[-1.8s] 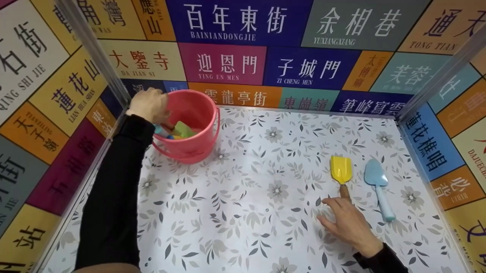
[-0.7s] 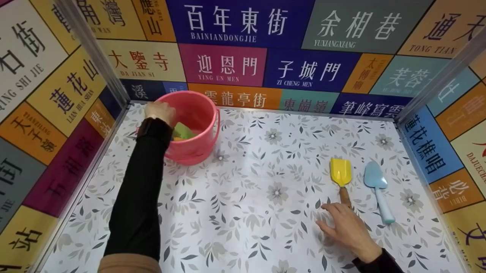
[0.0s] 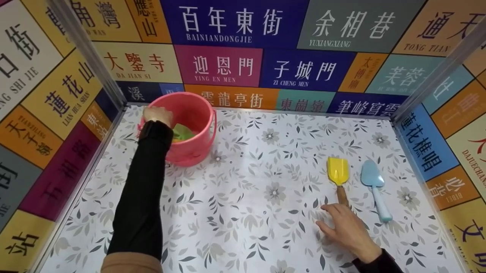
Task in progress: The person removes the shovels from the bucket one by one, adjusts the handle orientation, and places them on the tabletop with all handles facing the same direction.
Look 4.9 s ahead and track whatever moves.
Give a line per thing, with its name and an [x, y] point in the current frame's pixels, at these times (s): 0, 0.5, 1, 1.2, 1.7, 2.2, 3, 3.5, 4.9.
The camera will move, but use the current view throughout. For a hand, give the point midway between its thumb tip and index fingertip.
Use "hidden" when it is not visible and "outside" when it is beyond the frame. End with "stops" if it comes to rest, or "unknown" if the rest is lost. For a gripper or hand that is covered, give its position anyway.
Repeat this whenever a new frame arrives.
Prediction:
green shovel with wooden handle: [178, 131] [178, 130] [178, 130] [178, 129] [173, 130] [168, 121] [166, 115] [177, 113] [245, 161]
left hand: [174, 119] [176, 122] [179, 123] [179, 123] [172, 116] [168, 109] [161, 109] [155, 107] [231, 164]
right hand: [323, 212] [323, 212] [324, 213] [324, 212] [324, 212] [325, 212] [326, 213] [326, 212] [318, 185]

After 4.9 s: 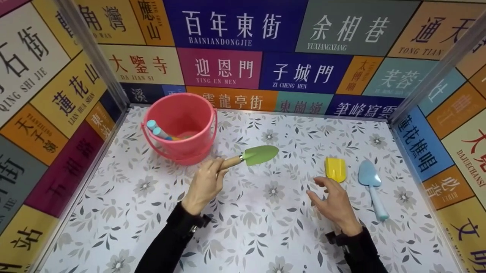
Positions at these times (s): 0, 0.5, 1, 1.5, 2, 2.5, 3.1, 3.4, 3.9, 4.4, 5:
green shovel with wooden handle: [244, 158] [265, 152] [280, 158] [284, 158] [286, 157] [297, 157] [306, 166] [308, 171] [306, 176] stops
left hand: [231, 162] [252, 157] [267, 161] [272, 164] [276, 166] [258, 156] [225, 158] [213, 171] [204, 191] [204, 195] [204, 195]
right hand: [316, 183] [295, 164] [282, 158] [284, 157] [285, 156] [296, 158] [308, 169] [312, 175] [310, 180] stops

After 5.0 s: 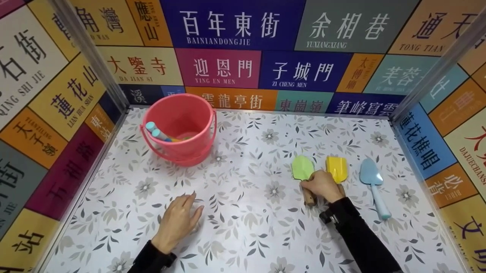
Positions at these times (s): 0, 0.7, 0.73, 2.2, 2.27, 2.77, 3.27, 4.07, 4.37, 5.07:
left hand: [204, 197] [204, 196] [204, 196] [187, 145] [185, 139] [171, 121] [169, 120] [173, 122] [176, 121] [174, 118]
right hand: [310, 182] [309, 182] [310, 182] [346, 180] [346, 181] [349, 184] [350, 184] stops

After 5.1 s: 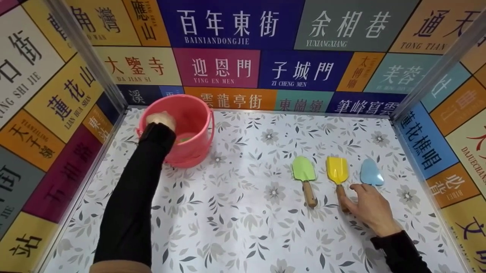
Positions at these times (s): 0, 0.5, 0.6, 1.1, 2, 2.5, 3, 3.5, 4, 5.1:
light blue shovel: hidden hidden hidden [146, 130] [143, 115] [167, 113] [201, 133] [239, 158] [249, 165] [282, 162]
left hand: [172, 119] [166, 117] [161, 115] [145, 112] [141, 109] [155, 111] [191, 134] [228, 161] [240, 170] [272, 167]
right hand: [352, 188] [350, 188] [350, 188] [352, 186] [350, 184] [349, 183] [348, 183] [345, 183] [344, 183] [310, 172]

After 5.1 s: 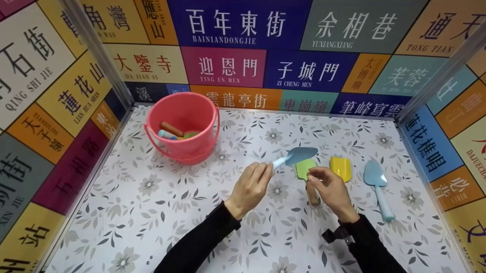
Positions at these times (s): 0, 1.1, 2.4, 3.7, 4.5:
light blue shovel: [286, 159] [293, 169] [297, 162] [273, 175] [272, 176]
left hand: [276, 164] [288, 174] [248, 181] [219, 191] [218, 193]
right hand: [313, 170] [293, 166] [297, 163] [277, 180] [275, 181]

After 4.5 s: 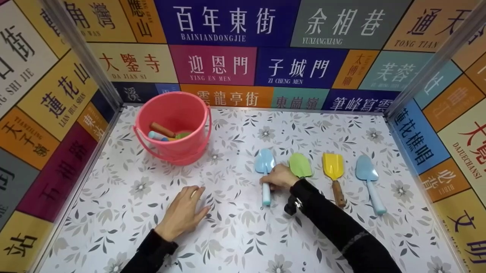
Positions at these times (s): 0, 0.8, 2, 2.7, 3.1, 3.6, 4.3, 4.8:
left hand: [212, 193] [211, 191] [212, 186] [201, 160] [186, 124] [174, 130] stops
right hand: [269, 179] [275, 174] [340, 182] [345, 186] [346, 187] stops

